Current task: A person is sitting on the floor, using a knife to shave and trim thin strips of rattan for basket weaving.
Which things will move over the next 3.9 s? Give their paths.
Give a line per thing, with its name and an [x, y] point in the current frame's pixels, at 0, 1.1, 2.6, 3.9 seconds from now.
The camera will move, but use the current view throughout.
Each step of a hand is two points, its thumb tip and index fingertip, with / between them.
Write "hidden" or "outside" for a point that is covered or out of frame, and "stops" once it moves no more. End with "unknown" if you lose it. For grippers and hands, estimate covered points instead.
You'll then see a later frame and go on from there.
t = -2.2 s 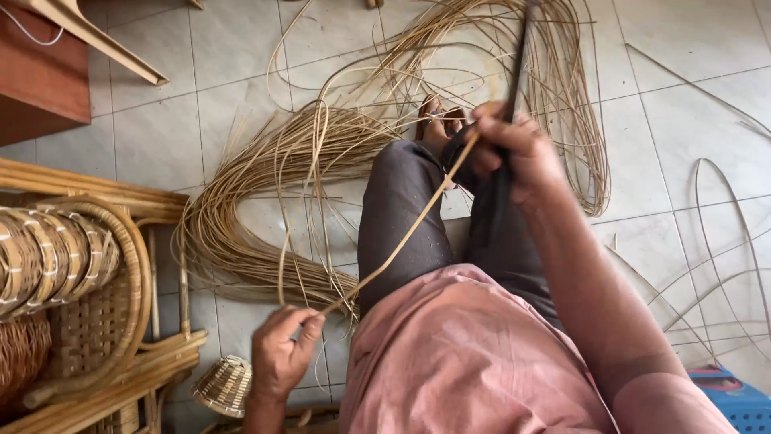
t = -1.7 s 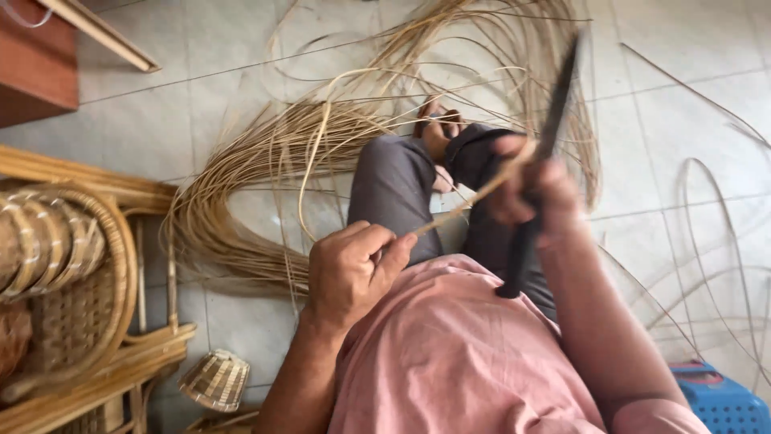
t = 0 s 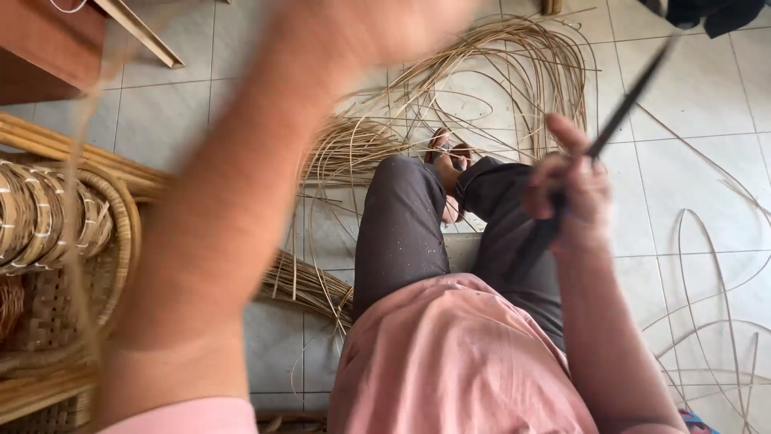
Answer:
black-handled knife: [587, 163] [467, 216] [504, 238] [488, 247]
long thin rattan strip: hidden [468, 199] [382, 106] [493, 227]
right hand: [583, 168]/[561, 124] [483, 226]/[475, 205] [509, 240]/[502, 215] [500, 257]/[484, 233]

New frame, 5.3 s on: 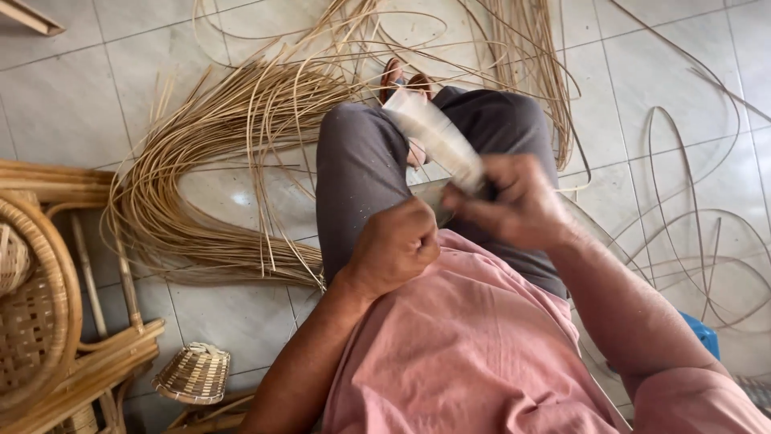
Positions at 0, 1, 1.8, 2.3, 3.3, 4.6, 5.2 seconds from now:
black-handled knife: [467, 172] [470, 157] [443, 227] [431, 210] [412, 219] [439, 179] [422, 199]
long thin rattan strip: [443, 207] [412, 194] [443, 179] [433, 177] [421, 179] [425, 177] [411, 195]
left hand: [435, 231]/[422, 244] [373, 236]/[386, 240] [430, 226]/[420, 241] [420, 227]/[418, 242] [412, 227]/[417, 245] [431, 253]/[425, 263] [328, 155]/[331, 162]
right hand: [457, 199]/[466, 195] [466, 182]/[484, 176] [451, 243]/[429, 209] [438, 224]/[425, 198] [428, 224]/[409, 206] [422, 196]/[417, 178] [414, 223]/[408, 207]

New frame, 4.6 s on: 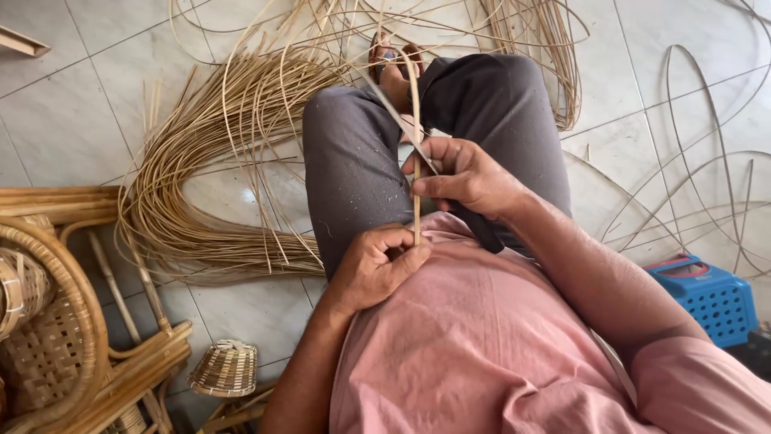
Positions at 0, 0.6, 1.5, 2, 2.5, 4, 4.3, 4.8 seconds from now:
black-handled knife: [431, 169] [415, 191] [422, 149] [395, 229] [430, 185] [437, 169] [415, 180] [442, 189]
long thin rattan strip: [417, 169] [405, 188] [407, 181] [377, 190] [394, 180] [405, 185] [397, 185] [397, 176]
left hand: [428, 247]/[423, 257] [314, 155]/[320, 162] [399, 235]/[398, 224] [381, 240]/[393, 248] [373, 282]/[379, 274] [371, 294]/[378, 285] [387, 263]/[395, 255] [380, 252]/[397, 259]
right hand: [415, 189]/[409, 170] [410, 217]/[403, 201] [403, 181]/[408, 162] [405, 235]/[368, 218] [431, 182]/[391, 167] [440, 169]/[398, 152] [420, 183]/[399, 165] [436, 187]/[396, 164]

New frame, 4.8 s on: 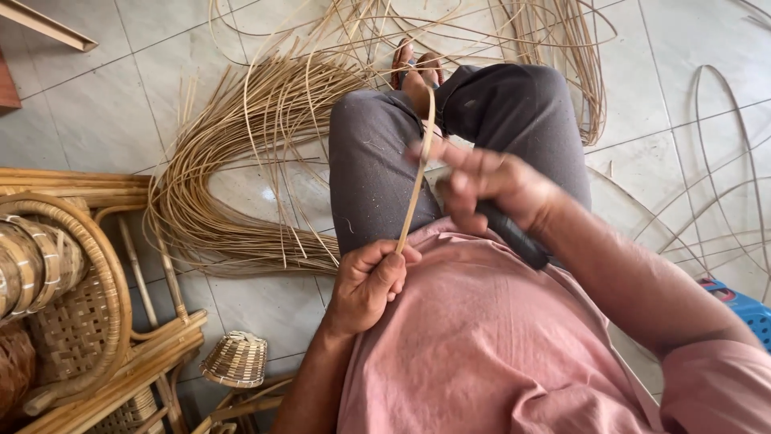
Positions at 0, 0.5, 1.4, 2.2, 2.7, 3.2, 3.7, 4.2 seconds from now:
black-handled knife: [464, 195] [435, 218] [429, 246] [441, 231] [446, 204] [435, 220] [462, 149] [408, 252]
long thin rattan strip: [419, 181] [414, 193] [411, 197] [422, 185] [420, 185] [411, 191] [428, 188] [392, 198]
left hand: [398, 254]/[414, 262] [403, 254]/[415, 262] [400, 261]/[413, 276] [403, 263]/[417, 268] [401, 269]/[411, 280] [386, 283]/[403, 282] [381, 290]/[399, 294] [382, 262]/[408, 264]
right hand: [458, 192]/[420, 169] [444, 233]/[398, 204] [441, 252]/[399, 234] [443, 220]/[403, 192] [461, 207]/[420, 181] [450, 216]/[401, 201] [479, 149]/[421, 110] [424, 245]/[371, 227]

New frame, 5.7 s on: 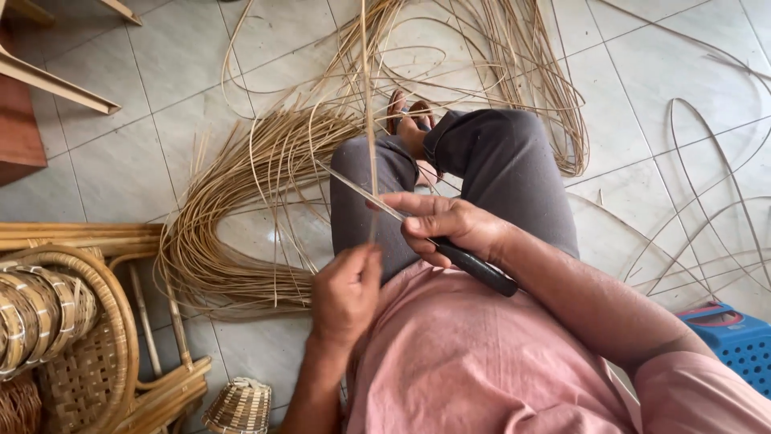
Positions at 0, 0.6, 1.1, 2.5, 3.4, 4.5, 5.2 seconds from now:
black-handled knife: [416, 227] [477, 246] [473, 213] [474, 198] [428, 235] [457, 225] [447, 230]
long thin rattan strip: [373, 181] [333, 209] [356, 230] [436, 193] [420, 192] [422, 199] [424, 200]
left hand: [370, 253]/[374, 249] [329, 266]/[353, 270] [356, 258]/[374, 261] [400, 271]/[413, 277] [389, 260]/[400, 262] [403, 258]/[413, 263] [391, 273]/[401, 273]
right hand: [413, 225]/[379, 200] [463, 255]/[431, 219] [483, 210]/[438, 206] [469, 183]/[443, 158] [437, 224]/[407, 198] [445, 219]/[414, 193] [450, 224]/[419, 199]

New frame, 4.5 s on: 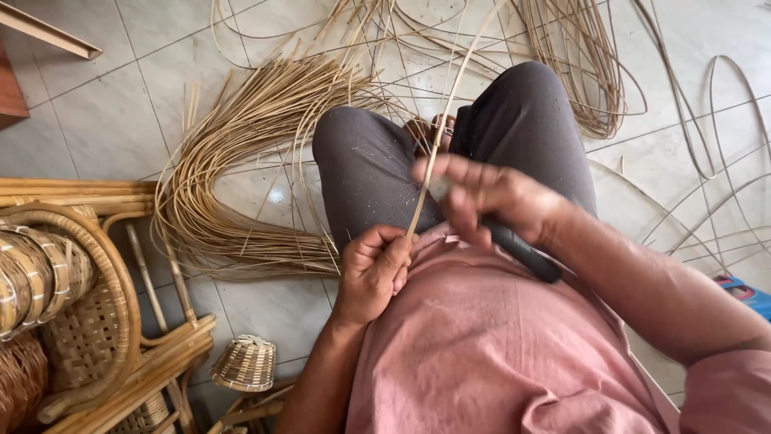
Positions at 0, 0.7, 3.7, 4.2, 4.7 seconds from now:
black-handled knife: [464, 207] [453, 213] hidden hidden outside
long thin rattan strip: [426, 178] [428, 178] hidden hidden [326, 234]
left hand: [405, 240]/[415, 246] [392, 255]/[402, 255] unknown

